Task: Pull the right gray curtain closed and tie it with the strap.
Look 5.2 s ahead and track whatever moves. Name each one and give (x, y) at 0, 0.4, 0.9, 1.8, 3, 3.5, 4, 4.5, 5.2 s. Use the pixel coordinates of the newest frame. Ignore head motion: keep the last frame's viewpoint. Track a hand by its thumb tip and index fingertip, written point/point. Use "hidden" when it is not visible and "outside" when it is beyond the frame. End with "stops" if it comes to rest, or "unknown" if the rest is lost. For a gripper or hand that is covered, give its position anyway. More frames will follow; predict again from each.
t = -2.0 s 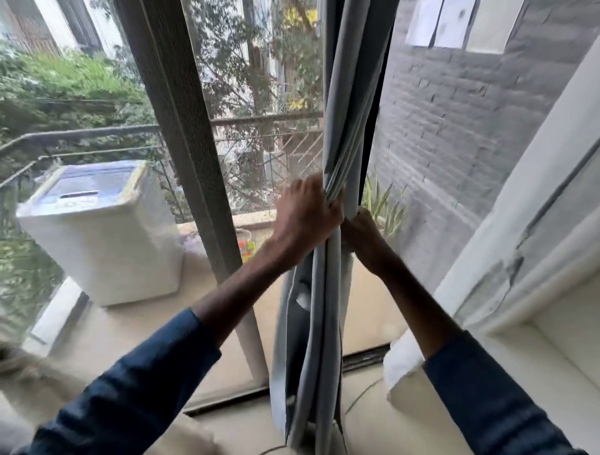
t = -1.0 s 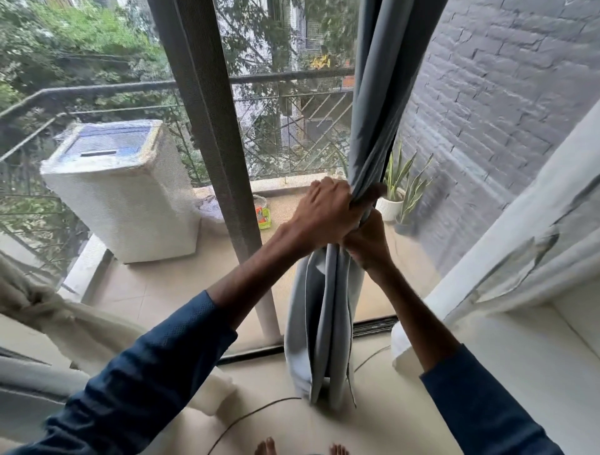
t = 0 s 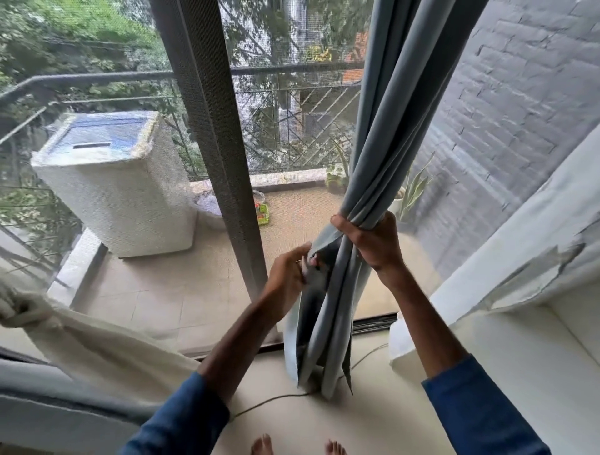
gray curtain: (370, 188) (370, 189) (394, 194) (367, 211) (356, 204) (351, 204) (328, 195) (335, 182) (347, 195)
gray fabric tie strap: (309, 271) (294, 275) (285, 246) (322, 267) hidden hidden (350, 246) (355, 278) (317, 251)
left hand: (314, 248)/(321, 253) (305, 258)/(310, 252) (241, 229)/(245, 242) (323, 230)/(319, 243) (346, 269)/(346, 240) (344, 272)/(342, 256) (325, 241)/(320, 241) (334, 220)/(307, 226) (344, 247)/(338, 241)
right hand: (336, 217)/(341, 215) (332, 218)/(339, 216) (348, 229)/(351, 226) (327, 264)/(323, 253) (325, 251)/(330, 231) (330, 246)/(319, 240) (367, 244)/(375, 236) (318, 289)/(322, 294) (334, 302)/(324, 300)

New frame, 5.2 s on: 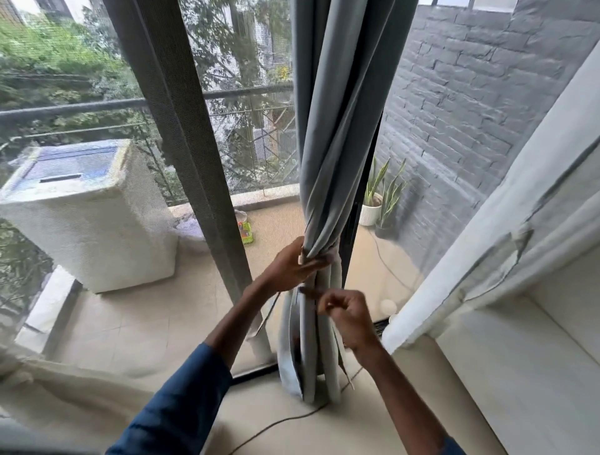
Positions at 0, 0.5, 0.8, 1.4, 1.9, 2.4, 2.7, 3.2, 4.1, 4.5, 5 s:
gray curtain: (328, 206) (337, 219) (335, 227) (326, 235) (323, 229) (315, 214) (315, 206) (323, 201) (328, 206) (321, 205) (313, 205)
gray fabric tie strap: (305, 265) (314, 276) (307, 287) (312, 305) (353, 276) (350, 273) (343, 267) (320, 263) (313, 266) (306, 260) (298, 263)
left hand: (331, 258)/(324, 252) (310, 277)/(309, 288) (297, 288)/(302, 288) (297, 272)/(303, 257) (336, 289)/(325, 278) (319, 254)/(318, 262) (327, 237)/(302, 245) (321, 249)/(319, 252) (303, 262)/(309, 272) (297, 251)/(302, 250) (289, 258)/(280, 279)
right hand: (327, 313)/(317, 312) (305, 286)/(322, 263) (309, 297)/(324, 271) (295, 320)/(298, 296) (305, 297)/(307, 297) (345, 271)/(341, 263) (352, 276)/(352, 267) (320, 273)/(318, 257) (313, 254)/(308, 254) (317, 263)/(320, 261) (304, 267)/(304, 267)

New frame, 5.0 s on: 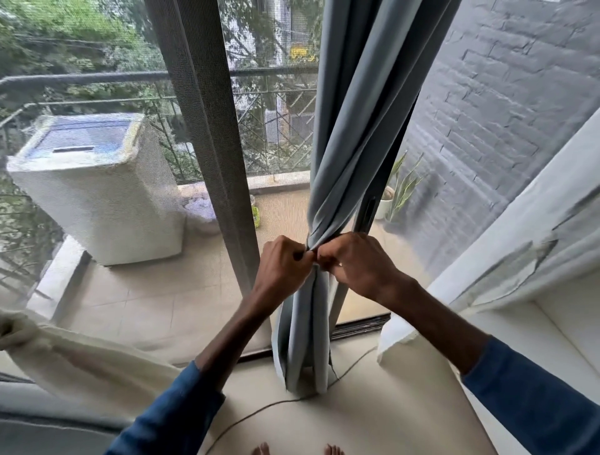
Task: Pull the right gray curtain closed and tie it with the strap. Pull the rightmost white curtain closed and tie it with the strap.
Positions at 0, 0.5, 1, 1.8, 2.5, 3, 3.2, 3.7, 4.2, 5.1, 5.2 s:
gray curtain: (336, 199) (332, 201) (332, 189) (341, 198) (354, 198) (373, 192) (392, 184) hidden hidden hidden hidden
gray fabric tie strap: (316, 258) (313, 261) (313, 259) (321, 258) (335, 257) (357, 251) (368, 249) (359, 253) hidden hidden hidden
left hand: (306, 252)/(296, 272) (306, 253)/(301, 271) (302, 251)/(310, 267) (310, 247)/(318, 260) (325, 243)/(329, 253) (357, 251)/(353, 262) (385, 269)/(383, 271) (537, 216)/(541, 200) outside unknown
right hand: (321, 262)/(321, 263) (332, 269)/(319, 262) (334, 254)/(308, 257) (321, 267)/(316, 264) (330, 258)/(335, 244) (362, 260)/(371, 242) (398, 255)/(402, 236) (599, 214)/outside outside unknown

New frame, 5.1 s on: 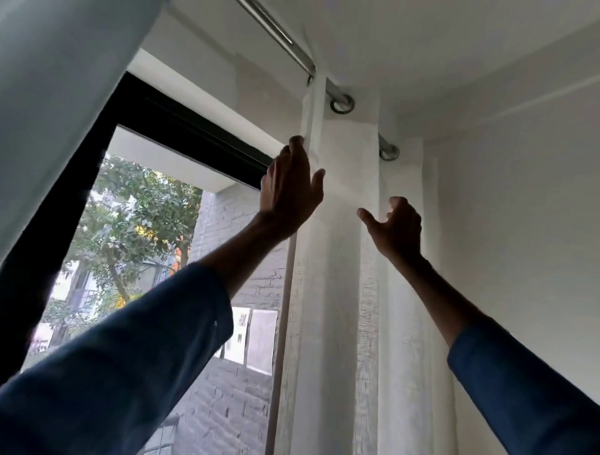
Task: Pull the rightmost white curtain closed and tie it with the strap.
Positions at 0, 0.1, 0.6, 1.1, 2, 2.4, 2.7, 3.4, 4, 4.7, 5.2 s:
white sheer curtain: (352, 272) (356, 273) (381, 243) (375, 261) (399, 276) (402, 284) (400, 288) (393, 285) (394, 278) (388, 279) (398, 283)
left hand: (322, 166)/(300, 138) (325, 158)/(306, 133) (321, 146)/(306, 134) (308, 130)/(295, 138) (324, 200)/(317, 199) (331, 200)/(323, 214) (326, 204)/(323, 218) (325, 213)/(317, 215) (319, 212)/(316, 216) (322, 205)/(323, 210) (342, 211)/(335, 224)
right hand: (360, 211)/(388, 204) (360, 200)/(379, 211) (374, 196)/(376, 202) (316, 148)/(314, 160) (350, 219)/(356, 202) (341, 221)/(344, 211) (337, 222)/(339, 213) (355, 232)/(353, 235) (385, 237)/(387, 244) (342, 206)/(340, 213) (350, 216)/(346, 223)

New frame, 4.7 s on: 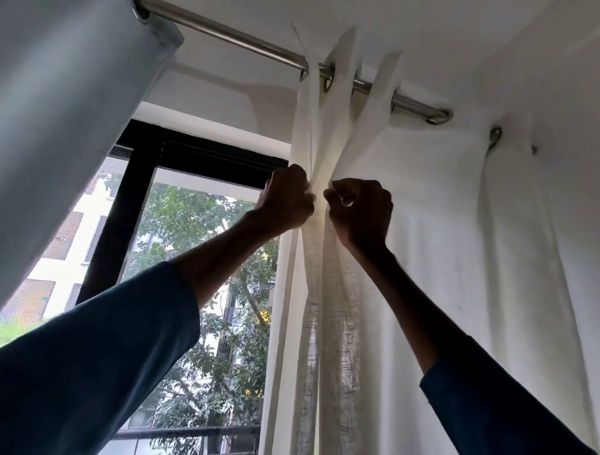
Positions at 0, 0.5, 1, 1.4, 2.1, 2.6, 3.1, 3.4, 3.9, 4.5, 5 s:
white sheer curtain: (375, 263) (388, 267) (395, 256) (385, 247) (370, 262) (380, 268) (385, 272) (387, 266) (374, 259) (346, 262) (362, 266)
left hand: (312, 193)/(300, 197) (336, 195)/(334, 212) (339, 200)/(328, 214) (334, 195)/(321, 210) (327, 196)/(313, 205) (349, 211)/(339, 209) (369, 190)/(351, 206) (356, 207)/(348, 207) (345, 198)/(334, 207) (335, 202)/(325, 217) (344, 204)/(344, 206)
right hand: (331, 189)/(334, 198) (338, 198)/(339, 207) (393, 214)/(413, 205) (426, 229)/(435, 231) (332, 206)/(337, 208) (352, 216)/(356, 214) (355, 224)/(346, 226) (409, 222)/(432, 211) (431, 245)/(444, 256) (349, 205)/(376, 224) (414, 238)/(416, 247)

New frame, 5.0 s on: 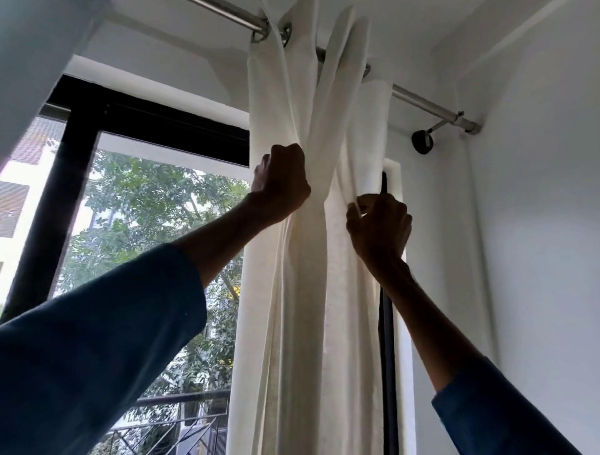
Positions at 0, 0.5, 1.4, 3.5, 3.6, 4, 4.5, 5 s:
white sheer curtain: (309, 235) (297, 236) (288, 209) hidden hidden outside outside outside
left hand: (293, 175)/(290, 176) (302, 172)/(293, 179) (292, 167)/(281, 163) unknown
right hand: (357, 208)/(360, 216) (303, 197)/(305, 207) (308, 184)/(300, 193) unknown

